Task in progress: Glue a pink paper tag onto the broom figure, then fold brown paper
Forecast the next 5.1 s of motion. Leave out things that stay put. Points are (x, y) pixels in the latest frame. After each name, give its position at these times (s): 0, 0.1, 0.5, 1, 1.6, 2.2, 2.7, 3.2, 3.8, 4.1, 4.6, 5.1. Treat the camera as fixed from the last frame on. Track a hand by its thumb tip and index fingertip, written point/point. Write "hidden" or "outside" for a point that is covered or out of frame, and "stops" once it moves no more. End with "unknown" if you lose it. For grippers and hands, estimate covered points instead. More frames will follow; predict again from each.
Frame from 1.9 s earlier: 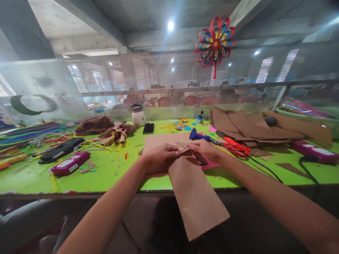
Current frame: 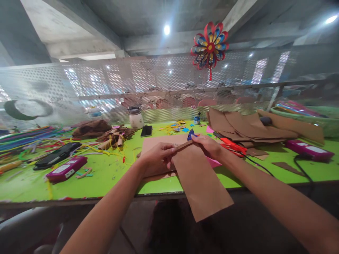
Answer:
brown paper strip: (200, 179) (203, 182) (186, 193) (183, 199) (180, 195) (181, 194) (185, 192) stops
left hand: (178, 150)/(176, 158) (177, 150)/(175, 156) (183, 162)/(186, 166) (173, 143)/(177, 149) (176, 160)/(175, 163) (176, 161)/(177, 161) (168, 163)/(174, 162) (169, 162)/(174, 162) (167, 163)/(174, 162) (167, 163)/(174, 163) (176, 152)/(176, 160) (177, 157)/(178, 162)
right hand: (192, 139)/(188, 144) (192, 138)/(186, 141) (191, 160)/(185, 157) unknown

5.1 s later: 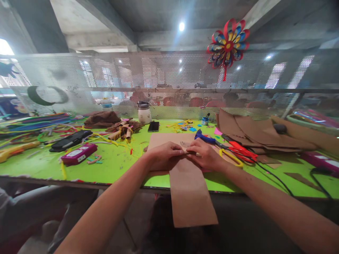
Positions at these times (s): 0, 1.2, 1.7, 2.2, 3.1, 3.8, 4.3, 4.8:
brown paper strip: (191, 190) (192, 185) (193, 185) (182, 190) (182, 189) (191, 180) (180, 186) (183, 192)
left hand: (185, 154)/(184, 159) (186, 155)/(186, 158) (182, 155)/(182, 158) (187, 157)/(186, 159) (181, 157)/(183, 158) (183, 152)/(182, 156) (188, 163)/(190, 165) (178, 136)/(182, 142)
right hand: (189, 155)/(186, 152) (190, 153)/(189, 155) (193, 153)/(195, 157) (190, 156)/(195, 162) (190, 157)/(197, 165) (199, 154)/(188, 144) (196, 166)/(191, 163) (193, 155)/(190, 156)

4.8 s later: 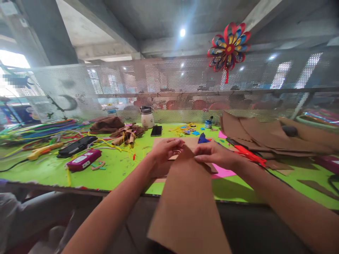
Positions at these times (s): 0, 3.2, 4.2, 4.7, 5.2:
brown paper strip: (188, 201) (196, 196) (201, 196) (208, 198) (213, 188)
left hand: (181, 141)/(186, 147) (186, 155)/(187, 162) (192, 163)/(189, 168) (194, 163)/(194, 167) unknown
right hand: (196, 161)/(194, 162) (200, 165)/(196, 164) (197, 163)/(192, 158) (196, 161)/(198, 164) (200, 154)/(200, 155)

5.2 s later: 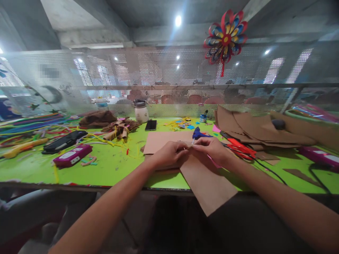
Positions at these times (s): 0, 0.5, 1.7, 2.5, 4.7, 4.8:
brown paper strip: (205, 180) (200, 177) (201, 172) (173, 183) (185, 185) (185, 185)
right hand: (193, 148)/(194, 148) (194, 145)/(193, 147) (203, 132)/(195, 139) (189, 152)/(185, 154) (199, 168)/(194, 163) (199, 167)/(194, 164)

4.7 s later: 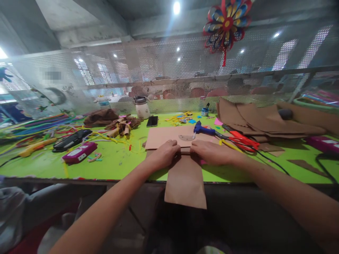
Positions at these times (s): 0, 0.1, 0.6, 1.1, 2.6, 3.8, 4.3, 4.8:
brown paper strip: (186, 178) (186, 178) (191, 178) (191, 177) (193, 174) (193, 175) (194, 174) (206, 179)
left hand: (178, 154)/(179, 156) (177, 154)/(178, 156) (185, 143)/(183, 151) (186, 148)/(185, 153) (189, 147)/(189, 150) (184, 150)/(183, 153) (184, 149)/(181, 153) (190, 155)/(191, 159)
right hand: (199, 161)/(194, 157) (199, 160)/(195, 157) (192, 152)/(185, 148) (192, 148)/(186, 146) (191, 146)/(194, 149) (193, 148)/(196, 153) (195, 140)/(196, 149) (202, 155)/(195, 150)

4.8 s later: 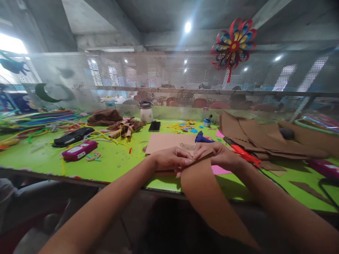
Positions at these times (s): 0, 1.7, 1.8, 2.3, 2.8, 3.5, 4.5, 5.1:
brown paper strip: (207, 192) (189, 184) (189, 184) (191, 183) (190, 184) (190, 184) (188, 181) (195, 181)
right hand: (204, 166)/(197, 160) (188, 161)/(187, 162) (191, 162)/(191, 164) (202, 168)/(201, 168) (199, 165)/(197, 166) (197, 164)/(196, 166) (196, 158)/(194, 160) (196, 153)/(201, 160)

